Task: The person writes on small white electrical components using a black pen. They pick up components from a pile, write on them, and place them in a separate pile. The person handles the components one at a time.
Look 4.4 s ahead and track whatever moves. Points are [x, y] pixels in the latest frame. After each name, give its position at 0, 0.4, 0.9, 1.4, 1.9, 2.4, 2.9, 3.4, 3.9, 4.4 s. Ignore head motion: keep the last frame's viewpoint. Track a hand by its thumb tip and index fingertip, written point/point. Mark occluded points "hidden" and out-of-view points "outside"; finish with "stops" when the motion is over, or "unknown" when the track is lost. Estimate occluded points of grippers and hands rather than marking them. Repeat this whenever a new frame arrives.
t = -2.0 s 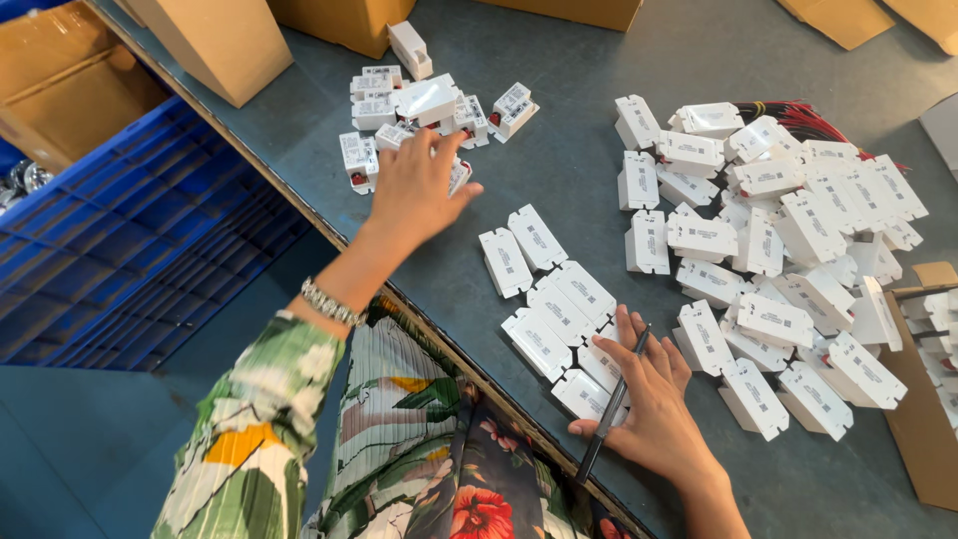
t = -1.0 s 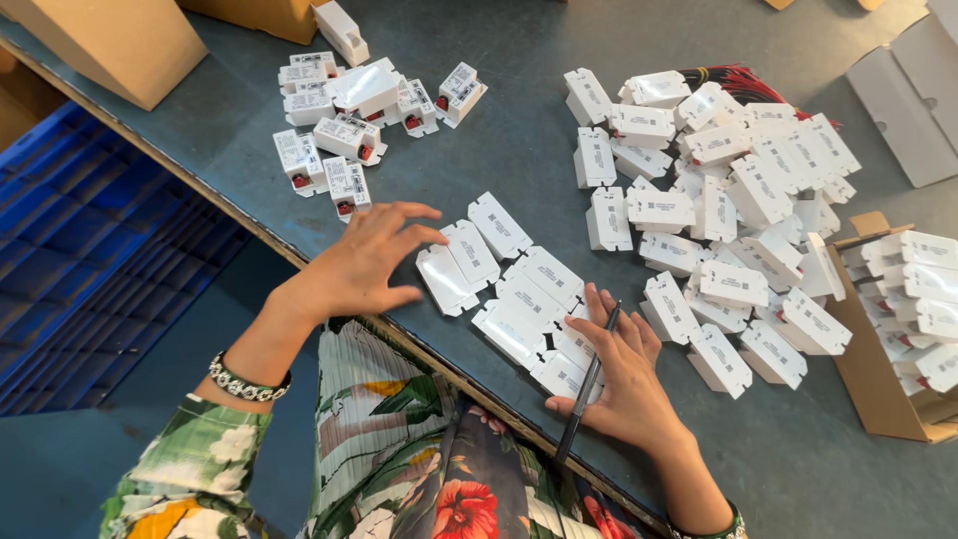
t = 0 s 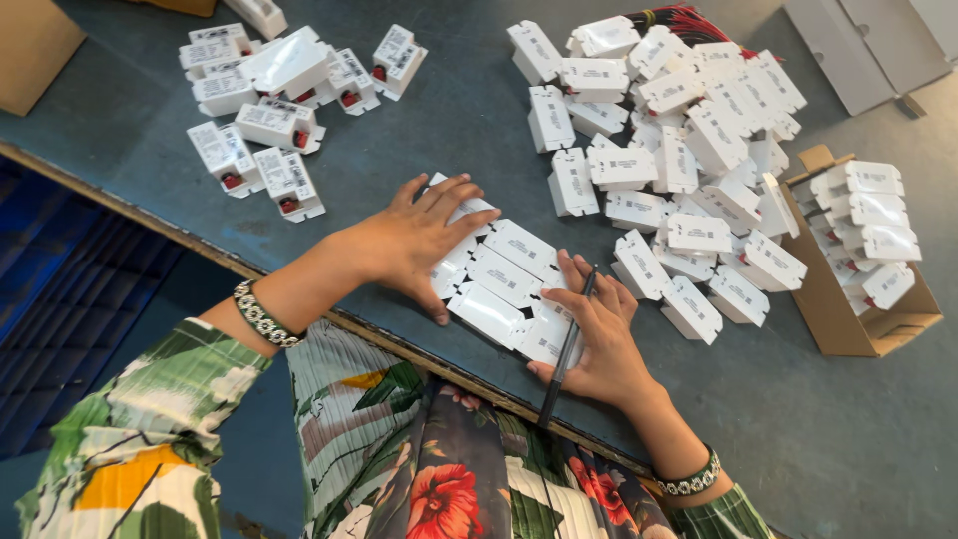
black marker pen: [569, 347] [583, 353] [534, 246] [521, 252] [543, 297] [524, 312] stops
white electrical component: [446, 274] [445, 276] [421, 260] stops
white electrical component: [460, 243] [458, 242] [437, 226] stops
white electrical component: [469, 207] [469, 209] [451, 187] stops
left hand: [434, 326]/[494, 212] [434, 331]/[494, 202] [419, 286]/[394, 235] [396, 275]/[418, 247] [413, 289]/[404, 256] [409, 283]/[400, 262] stops
right hand: [532, 369]/[547, 295] [564, 346]/[580, 278] [468, 250]/[471, 247] [446, 250]/[454, 241] [450, 283]/[470, 280] [443, 292]/[468, 289] stops

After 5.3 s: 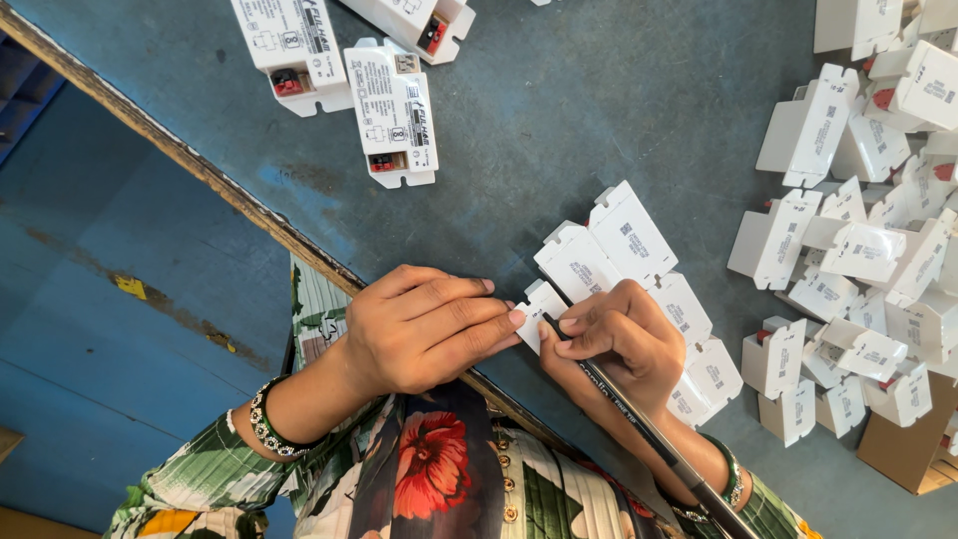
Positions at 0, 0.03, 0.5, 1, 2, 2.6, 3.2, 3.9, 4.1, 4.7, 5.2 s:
black marker pen: [647, 428] [647, 428] [647, 427] [647, 427] [695, 381] [696, 379] stops
left hand: [514, 335]/[515, 312] [514, 335]/[515, 313] [514, 335]/[515, 313] [513, 334]/[515, 313] [549, 362]/[539, 254] [550, 358]/[539, 255] [548, 355]/[539, 256] stops
right hand: [541, 330]/[578, 352] [541, 330]/[578, 352] [544, 331]/[582, 353] [544, 330]/[581, 351] [569, 294]/[604, 302] [570, 290]/[607, 301] [573, 290]/[608, 300] [573, 285]/[608, 295] [571, 282]/[607, 293] [574, 284]/[610, 291] [579, 285]/[613, 296]

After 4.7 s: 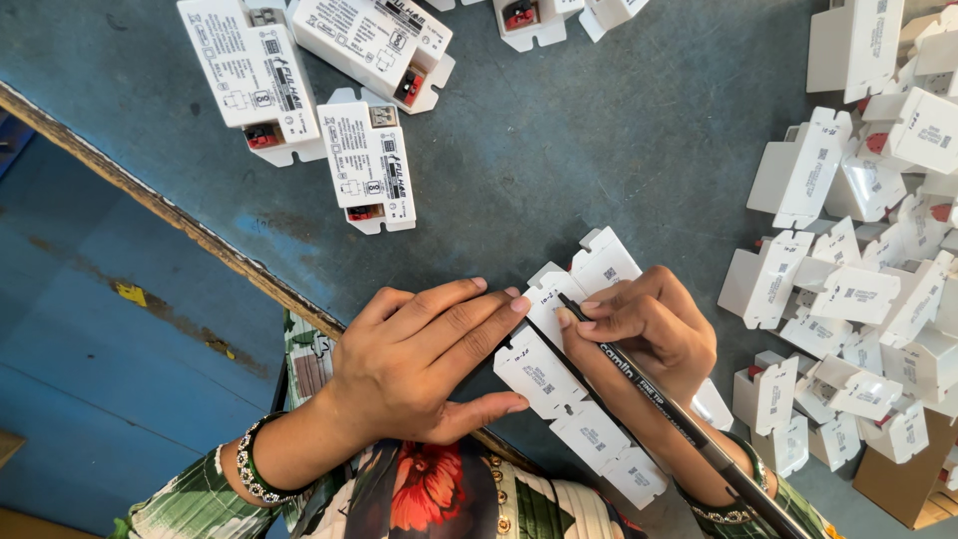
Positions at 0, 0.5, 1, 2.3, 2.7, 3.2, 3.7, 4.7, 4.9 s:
black marker pen: [680, 418] [678, 421] [723, 392] [727, 395] [726, 393] [728, 393] [729, 390] [784, 516] outside
white electrical component: [537, 371] [537, 371] [537, 371] [537, 371] [537, 371] [537, 371] [537, 371] [537, 371] [523, 355]
white electrical component: [558, 298] [558, 298] [558, 298] [558, 298] [558, 298] [558, 298] [558, 298] [558, 298] [565, 326]
left hand: [528, 396]/[517, 300] [528, 395]/[519, 300] [582, 385]/[579, 257] [582, 381]/[576, 260] [583, 381]/[576, 262] [582, 380]/[576, 263] [579, 381]/[575, 261] [502, 431]/[629, 329] [482, 363]/[632, 312]
right hand: [558, 323]/[593, 332] [563, 324]/[596, 338] [596, 294]/[629, 310] [598, 295]/[631, 311] [596, 296]/[629, 307] [599, 293]/[629, 306] [600, 287]/[633, 303] [675, 393]/[707, 426] [665, 434]/[690, 467]

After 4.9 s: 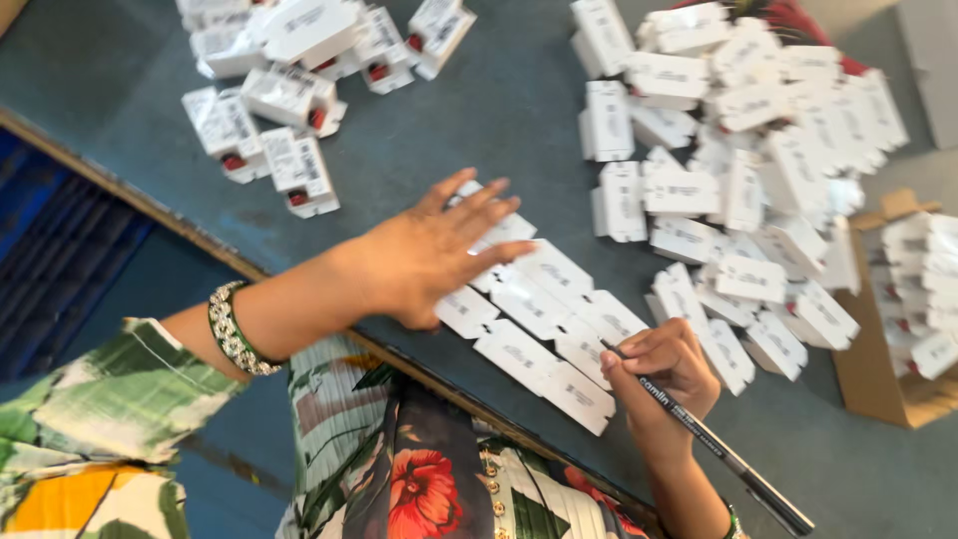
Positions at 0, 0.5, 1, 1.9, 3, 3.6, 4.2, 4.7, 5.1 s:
black marker pen: [707, 436] [657, 454] [668, 458] [666, 437] [605, 391] [603, 391] [604, 391] [605, 390] [610, 386]
white electrical component: [463, 308] [540, 192] [726, 212] [725, 197] stops
white electrical component: [482, 266] [541, 151] [716, 165] [690, 145] stops
white electrical component: [500, 222] [551, 110] [732, 119] [706, 112] stops
white electrical component: [515, 353] [515, 353] [515, 353] [507, 347] [496, 312] stops
white electrical component: [528, 304] [528, 304] [528, 304] [527, 305] [524, 283] stops
left hand: [433, 325]/[529, 241] [509, 217]/[583, 122] [709, 242]/[792, 123] [517, 293]/[532, 228] [494, 346]/[482, 326] stops
right hand: [606, 354]/[633, 373] [578, 383]/[601, 398] [583, 386]/[609, 400] [621, 355]/[640, 371] [517, 351]/[547, 355] stops

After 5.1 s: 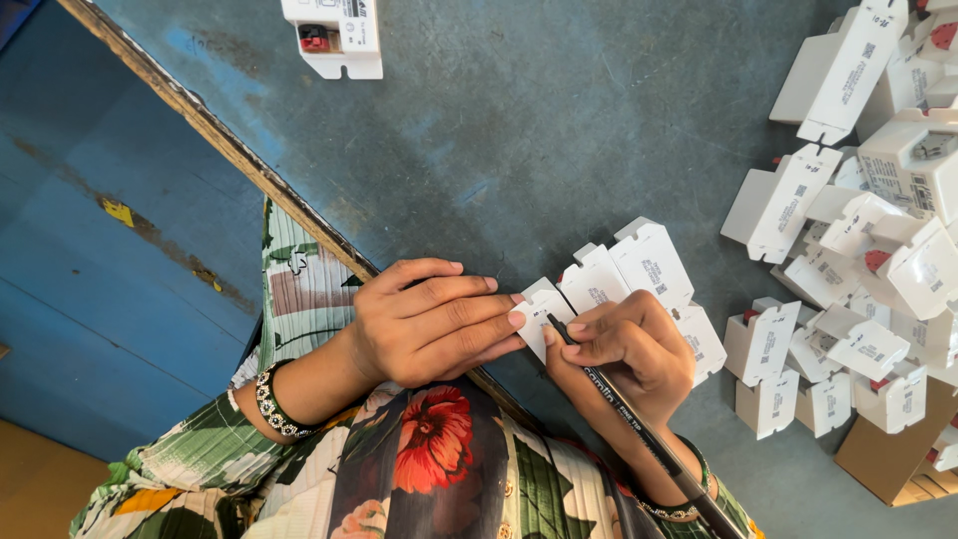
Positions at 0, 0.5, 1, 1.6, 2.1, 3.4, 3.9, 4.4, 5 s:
black marker pen: [641, 427] [638, 427] [638, 427] [690, 411] [678, 403] stops
left hand: [518, 331]/[516, 314] [519, 332]/[516, 314] [518, 333]/[516, 315] [554, 375]/[559, 269] [556, 365]/[561, 266] [552, 363]/[556, 268] [548, 361]/[550, 270] unknown
right hand: [548, 334]/[583, 356] [547, 333]/[584, 357] [546, 332]/[584, 354] [588, 309]/[624, 333] [574, 312]/[613, 331] [580, 308]/[618, 329] [574, 305]/[613, 327] stops

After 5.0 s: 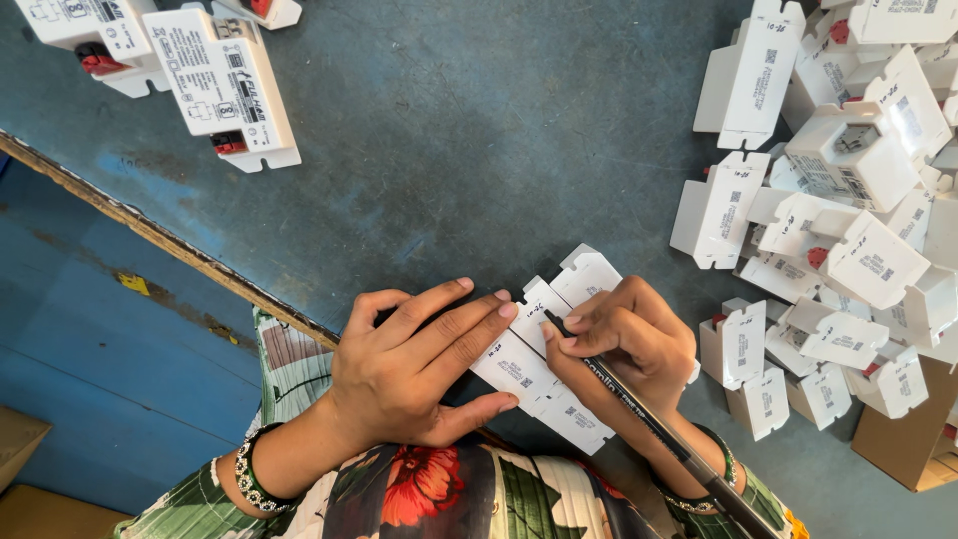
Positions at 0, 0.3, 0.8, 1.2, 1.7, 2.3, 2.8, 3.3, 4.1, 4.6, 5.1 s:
black marker pen: [659, 425] [705, 425] [703, 398] [702, 398] [703, 398] [705, 396] [707, 396] [711, 394] [786, 429] [746, 491] [722, 476]
white electrical component: [512, 370] [512, 370] [512, 370] [512, 370] [512, 370] [512, 370] [512, 370] [512, 370] [512, 370] [513, 289] [890, 174]
white electrical component: [540, 314] [540, 314] [540, 314] [540, 314] [540, 314] [540, 314] [540, 314] [540, 314] [540, 314] [552, 250] [938, 96]
white electrical component: [587, 280] [587, 280] [587, 280] [587, 280] [587, 280] [587, 280] [587, 280] [587, 280] [587, 280] [601, 231] outside
left hand: [517, 397]/[505, 309] [521, 405]/[509, 295] [564, 389]/[557, 276] [564, 388]/[557, 278] [564, 389]/[558, 278] [564, 388]/[558, 278] [565, 387]/[559, 277] [566, 388]/[559, 278] [530, 426]/[572, 281] [482, 299]/[593, 241] [817, 210]/outside
right hand: [545, 330]/[581, 350] [575, 326]/[613, 349] [580, 311]/[621, 326] [577, 313]/[617, 327] [578, 312]/[619, 327] [583, 310]/[625, 325] [583, 309]/[622, 324] [587, 306]/[626, 321] [662, 316]/[703, 346] [671, 379]/[698, 407] [662, 376]/[686, 403]

